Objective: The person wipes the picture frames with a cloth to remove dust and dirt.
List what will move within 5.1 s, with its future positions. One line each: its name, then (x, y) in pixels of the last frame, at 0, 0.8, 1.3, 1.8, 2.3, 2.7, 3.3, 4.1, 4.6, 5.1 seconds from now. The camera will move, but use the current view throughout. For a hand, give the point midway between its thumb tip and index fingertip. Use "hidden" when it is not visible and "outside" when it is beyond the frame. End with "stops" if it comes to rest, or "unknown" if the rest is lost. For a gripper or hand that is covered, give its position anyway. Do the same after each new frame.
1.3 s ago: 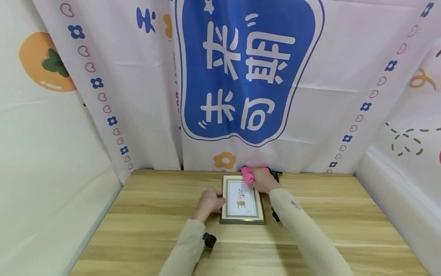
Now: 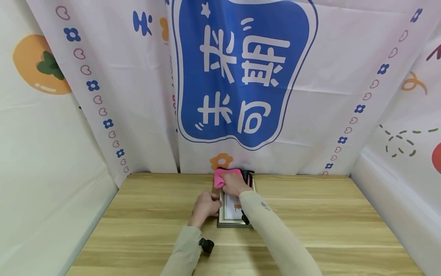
pink cloth with black trim: (223, 177) (245, 178) (253, 182) (249, 191) (245, 194) (240, 194) (229, 195) (248, 187) (257, 178) (247, 193)
right hand: (218, 184) (238, 170) (250, 181) (240, 203) (233, 204) (227, 203) (223, 199) (247, 184) (252, 175) (239, 201)

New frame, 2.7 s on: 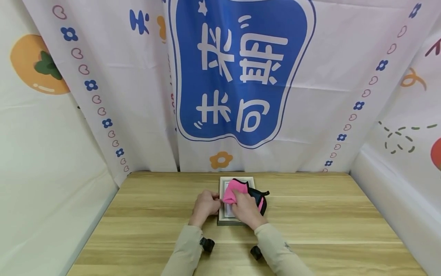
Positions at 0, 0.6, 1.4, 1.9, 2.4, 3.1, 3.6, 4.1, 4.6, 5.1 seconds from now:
pink cloth with black trim: (240, 192) (228, 193) (247, 185) (256, 177) (246, 191) (235, 196) (229, 199) (230, 197) (245, 182) (263, 183)
right hand: (227, 201) (223, 197) (246, 182) (251, 173) (238, 199) (229, 206) (225, 203) (226, 192) (246, 179) (257, 180)

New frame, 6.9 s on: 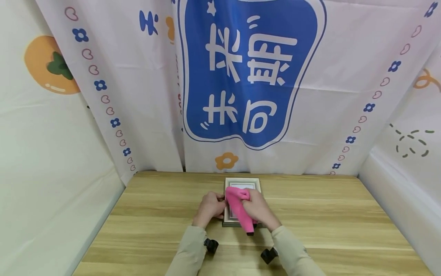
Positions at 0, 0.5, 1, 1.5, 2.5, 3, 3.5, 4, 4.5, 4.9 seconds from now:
pink cloth with black trim: (238, 205) (260, 183) (252, 185) (247, 192) (233, 198) (249, 199) (283, 195) (269, 214) (267, 218) (267, 218)
right hand: (241, 200) (260, 179) (248, 182) (241, 198) (234, 194) (249, 194) (280, 187) (265, 212) (256, 222) (255, 223)

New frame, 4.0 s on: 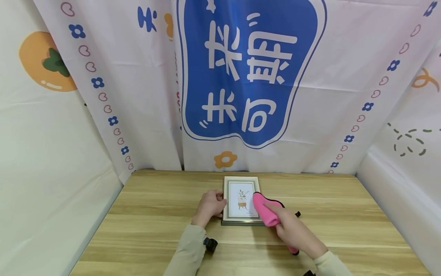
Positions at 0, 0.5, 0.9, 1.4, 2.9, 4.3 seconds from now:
pink cloth with black trim: (268, 212) (266, 217) (266, 217) (259, 217) (256, 222) (264, 221)
right hand: (264, 211) (255, 221) (253, 222) (246, 223) (260, 216) (252, 228)

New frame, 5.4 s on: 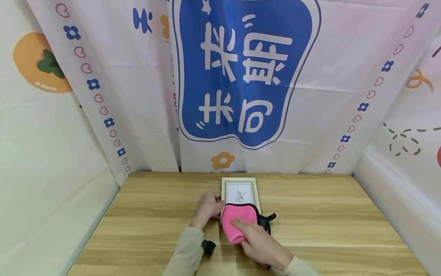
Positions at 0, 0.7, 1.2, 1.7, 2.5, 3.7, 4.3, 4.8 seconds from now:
pink cloth with black trim: (240, 221) (236, 222) (240, 224) (265, 223) (266, 229) (257, 228) (235, 228) (236, 232)
right hand: (230, 228) (225, 229) (232, 229) (258, 227) (256, 239) (246, 233) (224, 231) (232, 230)

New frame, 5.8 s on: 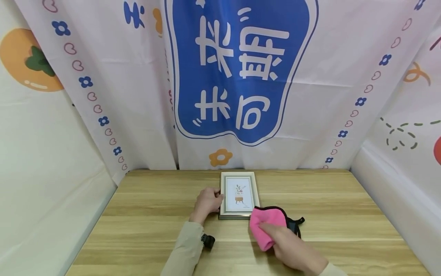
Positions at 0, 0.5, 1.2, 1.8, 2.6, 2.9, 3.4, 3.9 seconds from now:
pink cloth with black trim: (269, 225) (263, 225) (249, 219) (230, 216) (244, 230) (246, 234) (246, 233) (241, 236)
left hand: (218, 194) (216, 192) (215, 194) (216, 191) (217, 185) stops
right hand: (260, 229) (252, 232) (236, 224) (219, 219) (239, 220) (236, 213) (249, 210) (249, 220)

